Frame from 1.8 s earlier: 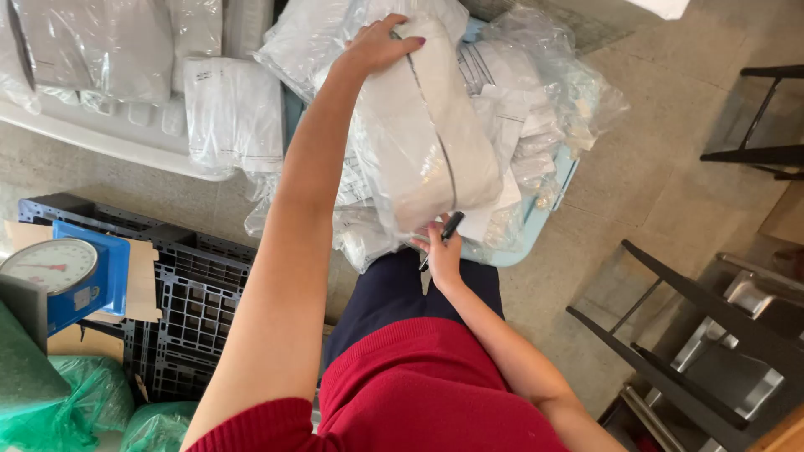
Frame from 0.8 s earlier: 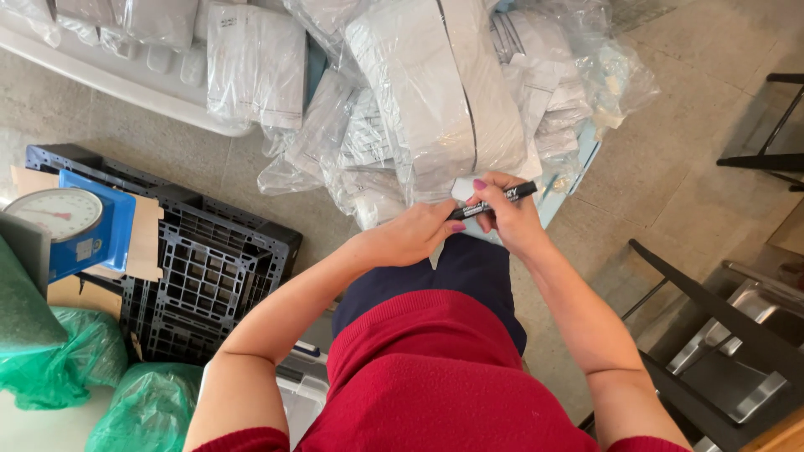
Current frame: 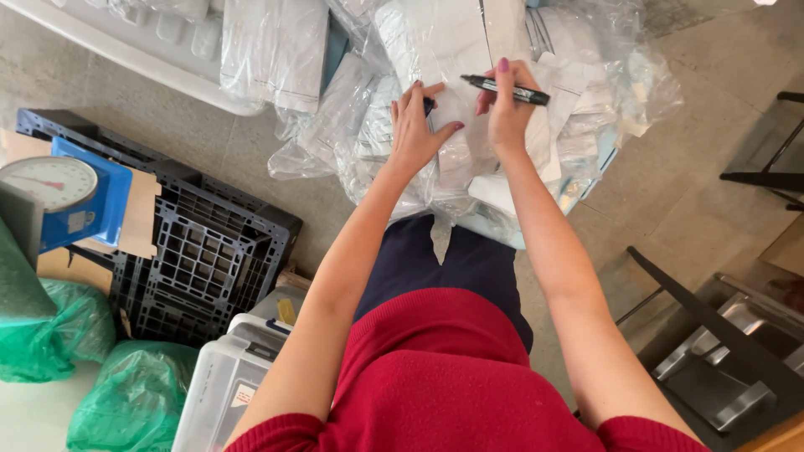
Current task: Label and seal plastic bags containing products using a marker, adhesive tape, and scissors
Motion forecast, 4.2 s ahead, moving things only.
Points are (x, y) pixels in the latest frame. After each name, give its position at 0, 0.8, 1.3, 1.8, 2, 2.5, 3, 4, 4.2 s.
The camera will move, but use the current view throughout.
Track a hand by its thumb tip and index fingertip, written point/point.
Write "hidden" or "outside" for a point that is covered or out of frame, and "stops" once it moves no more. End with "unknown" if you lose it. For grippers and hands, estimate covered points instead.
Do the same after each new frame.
black marker pen: (506, 89) (476, 102) (492, 95) (494, 96) (504, 93) (511, 95) (490, 126) (494, 128) (499, 127)
black marker cap: (428, 105) (418, 121) stops
left hand: (460, 124)/(441, 88) (455, 140)/(432, 93) (454, 140)/(432, 95) (454, 140)/(432, 94) (455, 140)/(433, 95) (455, 140)/(433, 95) (456, 147)/(430, 94) (453, 154)/(430, 94) (453, 155)/(429, 97)
right hand: (503, 62)/(489, 81) (453, 87)/(472, 110) (470, 77)/(482, 102) (475, 78)/(487, 102) (488, 71)/(500, 98) (496, 72)/(507, 99) (467, 106)/(480, 131) (477, 106)/(489, 133) (482, 107)/(493, 133)

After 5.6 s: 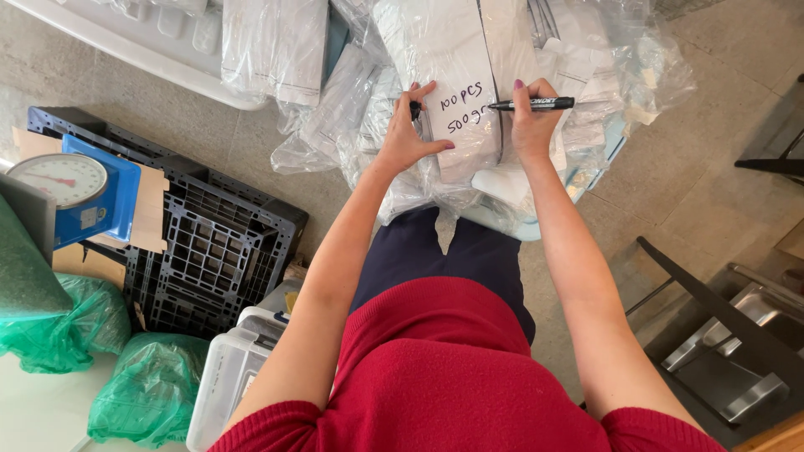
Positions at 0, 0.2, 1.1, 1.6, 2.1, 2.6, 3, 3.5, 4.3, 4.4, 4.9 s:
black marker pen: (531, 104) (530, 104) (544, 104) (530, 125) (500, 145) (493, 145) (499, 145) (502, 144) (515, 141) stops
right hand: (519, 81)/(530, 110) (518, 81)/(528, 108) (534, 82)/(541, 108) (515, 102)/(513, 120) (478, 126)/(489, 145) (470, 129)/(478, 144) (480, 124)/(490, 146) (485, 123)/(495, 145) (498, 118)/(505, 141) stops

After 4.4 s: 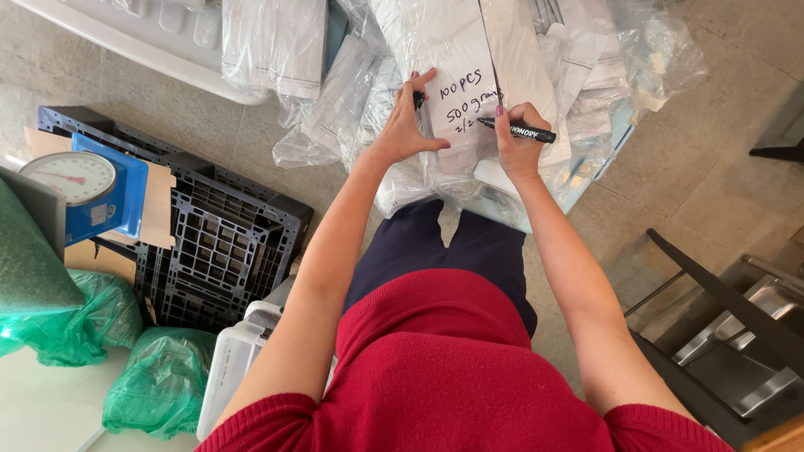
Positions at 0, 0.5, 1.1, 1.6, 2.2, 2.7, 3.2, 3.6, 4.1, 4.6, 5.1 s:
black marker pen: (518, 128) (516, 130) (521, 126) (527, 127) (541, 125) (545, 118) (571, 113) (551, 113) stops
black marker cap: (418, 98) (417, 98) (418, 99) (417, 99) (418, 100) (439, 132) (410, 135) (413, 145) stops
left hand: (451, 145)/(432, 73) (451, 144)/(431, 73) (452, 144)/(431, 72) (452, 144)/(431, 73) (452, 145)/(431, 73) (444, 139)/(446, 140) (441, 144)/(414, 138) (450, 153)/(420, 149) stops
right hand: (501, 106)/(509, 129) (499, 107)/(505, 130) (506, 102)/(511, 126) (513, 104)/(520, 128) (526, 102)/(529, 125) (546, 93)/(520, 117) (553, 88)/(550, 95) (530, 90)/(533, 116) (537, 90)/(540, 116) stops

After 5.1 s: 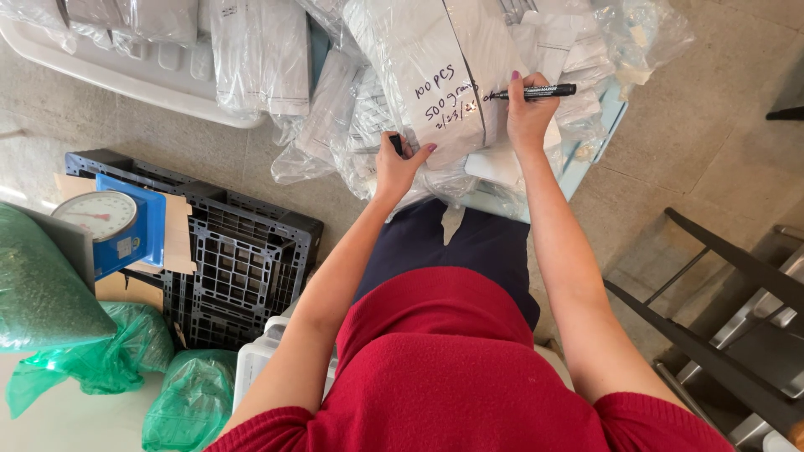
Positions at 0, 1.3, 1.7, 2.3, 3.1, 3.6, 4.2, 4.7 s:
black marker pen: (534, 92) (550, 98) (554, 96) (564, 100) (510, 66) (475, 67) (462, 60) outside
black marker cap: (397, 143) (395, 143) (395, 142) (413, 153) (426, 104) (430, 95) (437, 58) hidden
left hand: (432, 146)/(403, 146) (432, 146)/(403, 145) (432, 147)/(403, 145) (418, 153)/(417, 148) (437, 105)/(444, 96) (447, 91)/(448, 95) (429, 23)/(441, 31) outside
right hand: (515, 73)/(519, 99) (537, 76)/(540, 103) (545, 76)/(544, 102) (544, 70)/(545, 86) (489, 42)/(491, 78) (444, 62)/(468, 85) (472, 42)/(494, 78) outside

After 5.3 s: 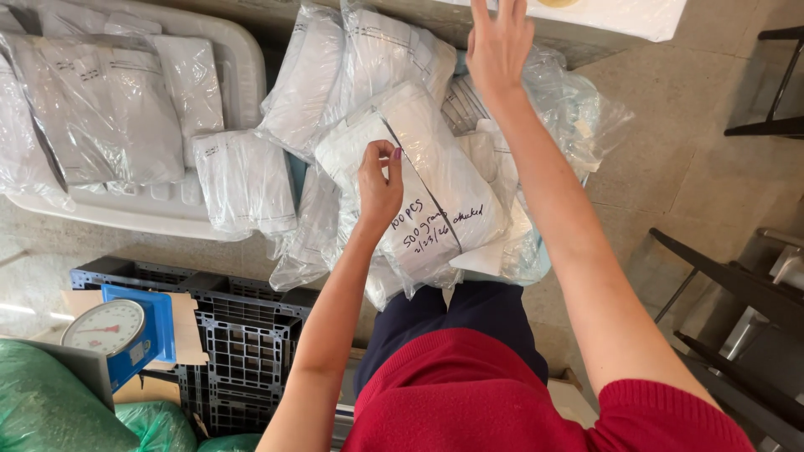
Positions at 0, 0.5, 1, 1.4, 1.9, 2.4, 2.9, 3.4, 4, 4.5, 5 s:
roll of clear yellowish packing tape: (558, 3) (558, 3) (530, 68) (503, 128) (465, 231) (439, 292) (428, 299) (425, 295) (443, 304) (431, 278) (433, 280)
left hand: (395, 151)/(397, 155) (400, 154)/(399, 159) (368, 150)/(369, 151) (449, 173)/(416, 108) (454, 247)/(441, 204) (441, 286)/(418, 244) (430, 294)/(414, 249) (429, 282)/(429, 252) (446, 334)/(429, 278) (455, 309)/(437, 299) (449, 294)/(427, 299)
right hand: (493, 27)/outside outside unknown

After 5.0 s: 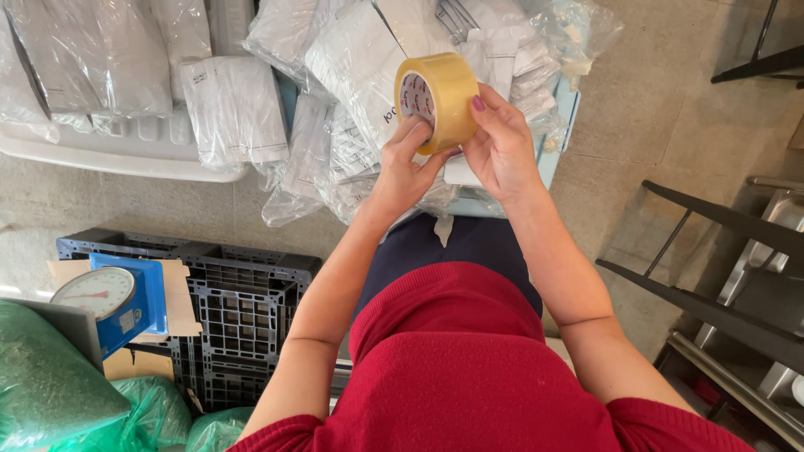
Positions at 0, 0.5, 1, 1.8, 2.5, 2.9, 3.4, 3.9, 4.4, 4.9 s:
roll of clear yellowish packing tape: (436, 103) (437, 102) (435, 107) (425, 109) (419, 112) (420, 105) (416, 95) (436, 103) (433, 108) (456, 110)
left hand: (452, 147)/(429, 150) (452, 145)/(431, 149) (450, 149)/(434, 148) (443, 151)/(424, 150) (438, 155)/(416, 157) (439, 149)/(419, 149) (439, 141)/(416, 141) (446, 150)/(430, 150) (457, 149)/(431, 150) (478, 149)/(458, 150)
right hand: (475, 99)/(455, 88) (483, 97)/(459, 87) (478, 110)/(464, 99) (467, 128)/(460, 81) (459, 117)/(461, 114) (469, 105)/(465, 109) (460, 95)/(462, 91) (492, 102)/(493, 103) (516, 120)/(517, 119) (502, 99)/(506, 103)

